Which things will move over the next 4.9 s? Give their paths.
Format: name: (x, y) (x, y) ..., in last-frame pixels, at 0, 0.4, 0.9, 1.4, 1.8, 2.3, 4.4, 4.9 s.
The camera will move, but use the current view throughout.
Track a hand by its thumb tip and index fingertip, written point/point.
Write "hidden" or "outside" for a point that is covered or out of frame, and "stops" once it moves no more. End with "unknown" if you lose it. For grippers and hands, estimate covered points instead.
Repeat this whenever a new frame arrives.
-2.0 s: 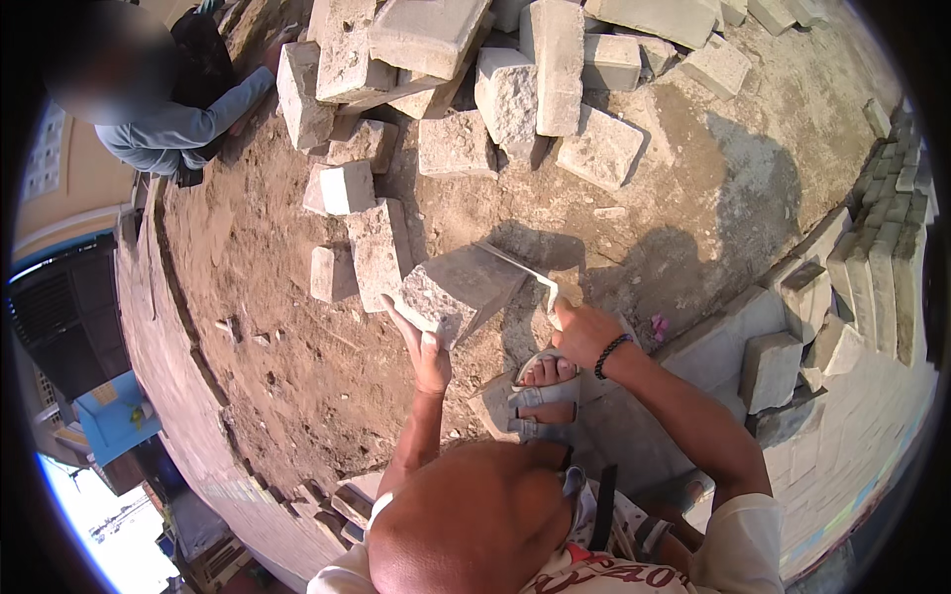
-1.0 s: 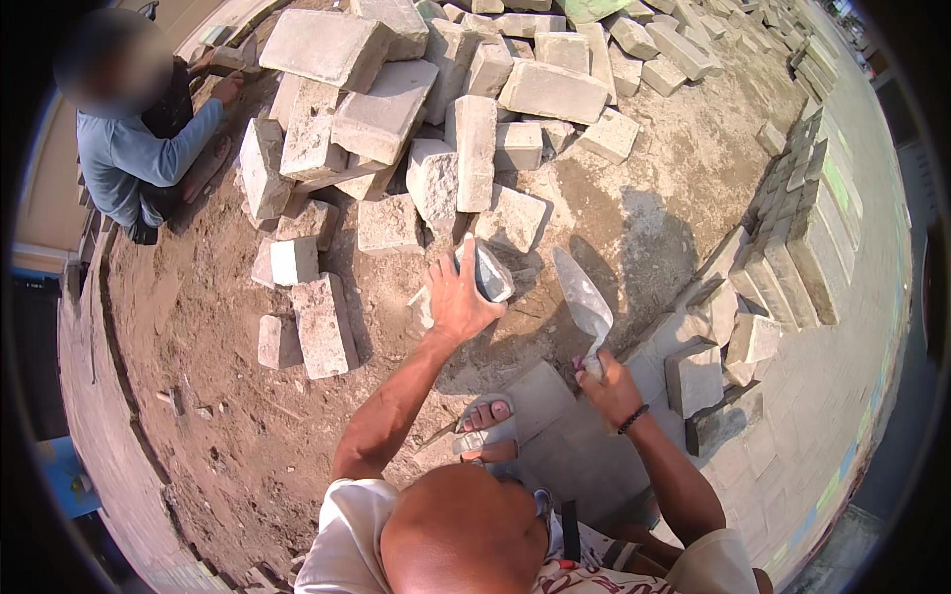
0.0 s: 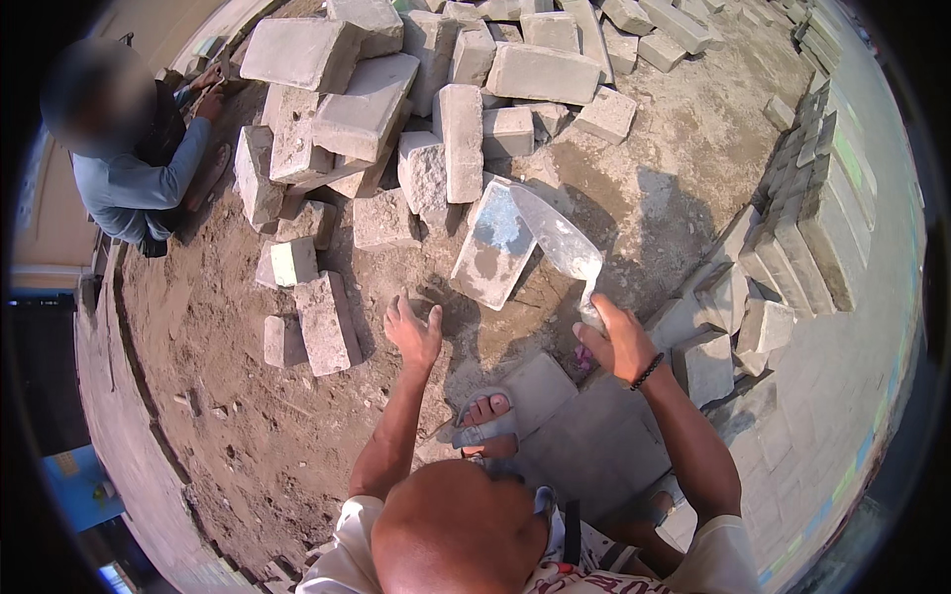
metal trowel with wooden handle: (569, 249) (498, 283) (497, 318) (541, 285) (655, 255) (589, 304) (530, 251) (494, 302)
concrete paver with blue paint patch: (495, 244) (495, 244) (495, 244) (495, 244) (508, 248) (486, 277) (465, 237) (460, 315)
left hand: (438, 310)/(401, 288) (421, 284)/(387, 264) (439, 243)/(410, 213) (527, 142)/(530, 110) (519, 244)/(537, 206) (455, 302)/(449, 241) (457, 274)/(425, 234) (464, 301)/(429, 277)
right hand: (581, 329)/(591, 314) (528, 348)/(538, 333) (518, 372)/(527, 355) (591, 341)/(597, 313) (637, 316)/(648, 297) (584, 375)/(592, 357) (541, 317)/(550, 309) (544, 369)/(551, 351)

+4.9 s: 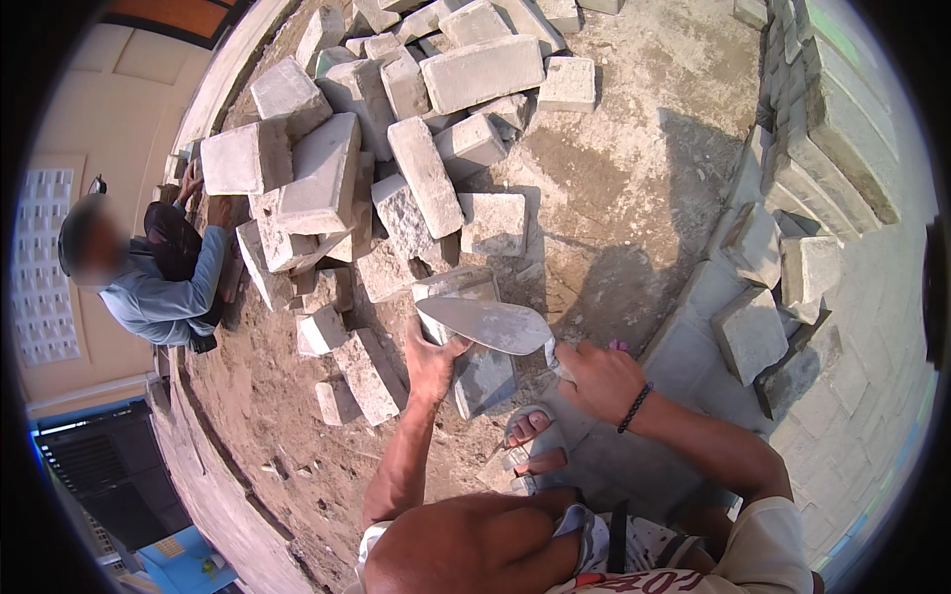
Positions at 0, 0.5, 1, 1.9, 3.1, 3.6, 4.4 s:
metal trowel with wooden handle: (501, 328) (518, 328) (545, 305) (489, 300) (519, 423) (515, 331) (523, 357)
concrete paver with blue paint patch: (470, 350) (473, 352) (475, 360) (488, 368) (459, 355) (474, 369) (481, 372)
left hand: (472, 335)/(439, 317) (480, 343)/(443, 323) (466, 344)/(447, 331) (486, 351)/(464, 328) (425, 356)/(460, 340) (431, 355)/(468, 341) (447, 351)/(484, 339)
right hand: (568, 381)/(571, 361) (578, 387)/(584, 368) (599, 362)/(606, 342) (551, 366)/(560, 346) (593, 425)/(592, 403) (579, 390)/(576, 360) (585, 399)/(585, 376)

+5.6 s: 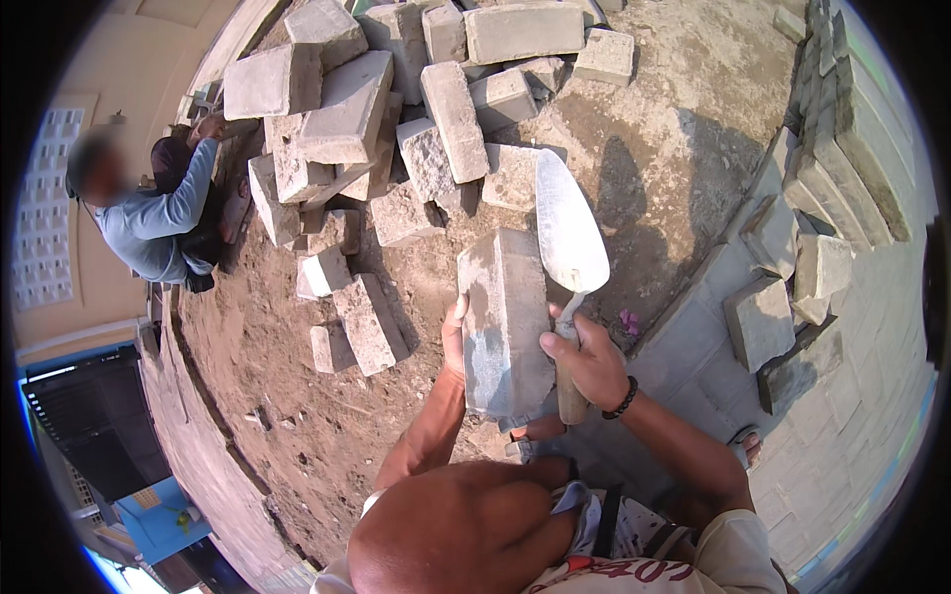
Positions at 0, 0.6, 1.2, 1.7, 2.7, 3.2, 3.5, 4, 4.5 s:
metal trowel with wooden handle: (571, 252) (542, 254) (604, 243) (809, 349) (812, 428) (807, 377) (761, 328) (798, 315) (714, 286)
concrete paver with blue paint patch: (505, 322) (514, 314) (500, 327) (553, 316) hidden (888, 134) stops
gray rectangular concrete paver: (370, 324) (370, 324) (370, 324) (370, 324) (370, 324) (370, 324) (370, 324) (373, 323) (329, 324)
left hand: (459, 295)/(497, 285) (475, 295)/(513, 284) (456, 309)/(491, 292) (564, 343)/(552, 247) (862, 185)/(907, 189) (503, 397)/(494, 362) (432, 385)/(392, 374) (421, 349)/(366, 363) (355, 335)/(307, 325)
right hand: (547, 339)/(552, 305) (560, 341)/(564, 308) (613, 315)/(622, 302) (828, 433)/(837, 412) (790, 466)/(800, 457) (795, 429)/(801, 406) (784, 399)/(791, 374) (831, 385)/(841, 368) (772, 339)/(777, 315)

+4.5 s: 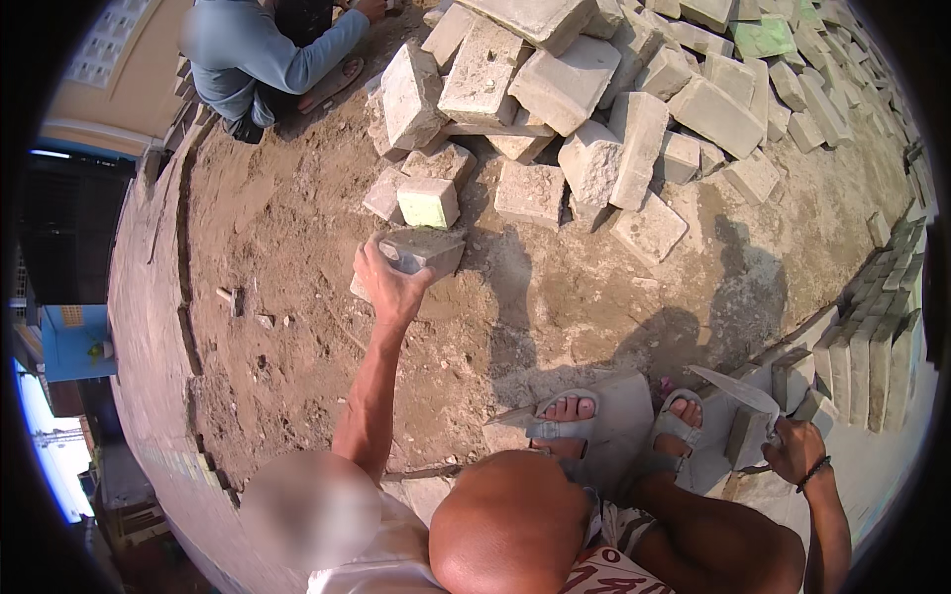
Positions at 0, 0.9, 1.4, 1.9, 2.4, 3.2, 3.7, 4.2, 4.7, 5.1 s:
metal trowel with wooden handle: (747, 395) (735, 261) (668, 240) (729, 256) (708, 232) (682, 194) (696, 186) (690, 188) (702, 219) (713, 246)
gray rectangular concrete paver: (421, 254) (701, 218) (689, 220) (692, 200) (682, 180) (665, 171) (663, 170) (661, 168) (692, 175) (717, 193)
left hand: (428, 277)/(381, 238) (652, 247)/(675, 170) (650, 255)/(631, 153) (691, 194)/(655, 157) (677, 140)/(642, 137) (638, 117)/(622, 126) (634, 114)/(617, 124) (629, 117)/(615, 126) (685, 146)/(667, 123) (697, 206)/(713, 136)
right hand: (769, 452)/(779, 437) (706, 331)/(710, 326) (670, 321)/(677, 307) (700, 301)/(703, 294) (686, 265)/(689, 262) (679, 279)/(682, 268) (681, 259)/(683, 244) (671, 252)/(676, 244) (679, 275)/(683, 264) (684, 294)/(685, 291)

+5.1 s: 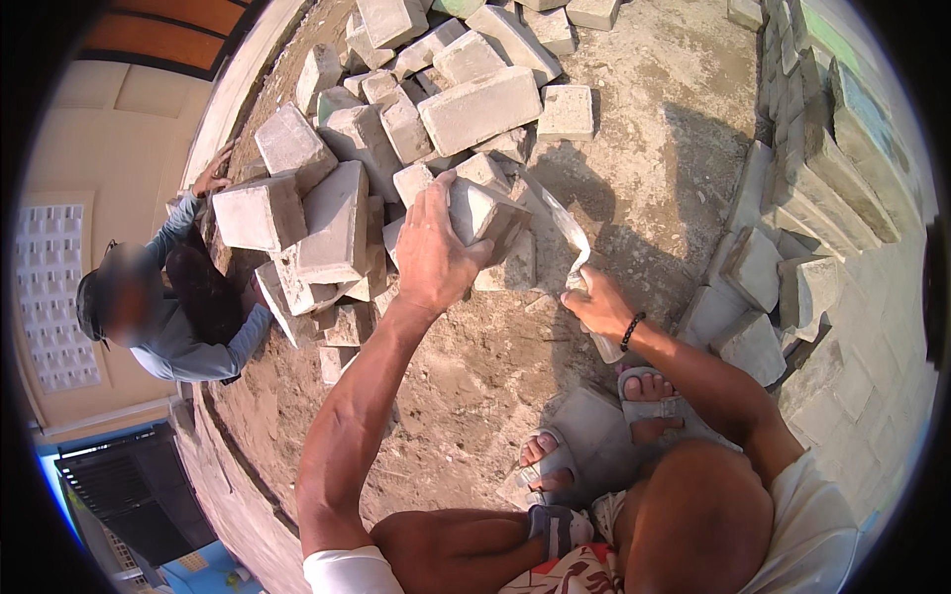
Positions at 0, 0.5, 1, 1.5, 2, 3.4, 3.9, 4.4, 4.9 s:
metal trowel with wooden handle: (565, 226) (493, 309) (533, 287) (480, 354) (513, 268) (588, 223) (578, 222) (588, 295) (587, 273)
gray rectangular concrete paver: (484, 217) (491, 293) (488, 300) (479, 276) (480, 287) (493, 252) (497, 257) (519, 285) (533, 307)
left hand: (479, 244)/(436, 176) (463, 306)/(420, 279) (455, 305)/(430, 303) (422, 293)/(453, 300) (423, 302)/(457, 303) (463, 309)/(459, 251) (477, 314)/(445, 266) (499, 291)/(447, 258) (525, 326)/(497, 289)
right hand: (564, 296)/(574, 284) (548, 375)/(551, 351) (579, 350)/(587, 329) (542, 400)/(547, 376) (550, 342)/(557, 320) (591, 304)/(599, 291) (583, 290)/(594, 277) (596, 362)/(609, 353) (589, 341)/(594, 333)

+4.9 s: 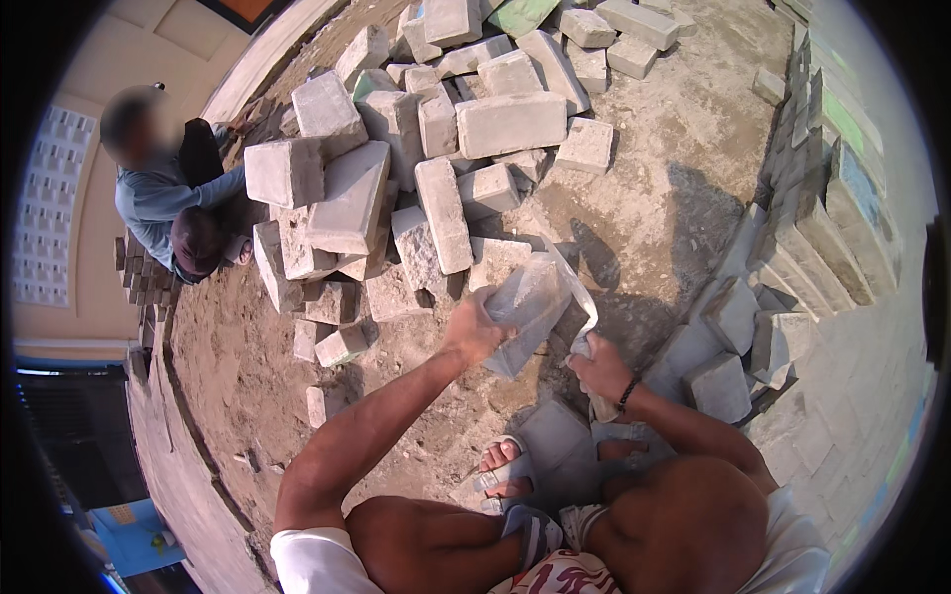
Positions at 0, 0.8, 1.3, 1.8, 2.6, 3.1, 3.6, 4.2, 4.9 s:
metal trowel with wooden handle: (580, 294) (568, 250) (582, 250) (586, 258) (566, 246) (627, 329) (687, 350) (659, 320) (622, 326)
gray rectangular concrete paver: (525, 315) (500, 275) (490, 279) (512, 284) (496, 306) (687, 109) (868, 175) (839, 135) hidden
left hand: (515, 331)/(493, 292) (482, 330)/(503, 308) (480, 341)/(505, 314) (547, 355)/(556, 308) (512, 315)/(478, 249) (717, 131)/(727, 53) (874, 189)/(873, 160) (630, 381)/(657, 364) (280, 166)/(290, 188)
right hand: (570, 357)/(576, 352) (568, 327)/(579, 319) (558, 282)/(560, 279) (551, 275)/(541, 280) (532, 287)/(542, 274) (602, 372)/(598, 358) (658, 384)/(655, 364) (630, 379)/(627, 367) (607, 393)/(608, 374)

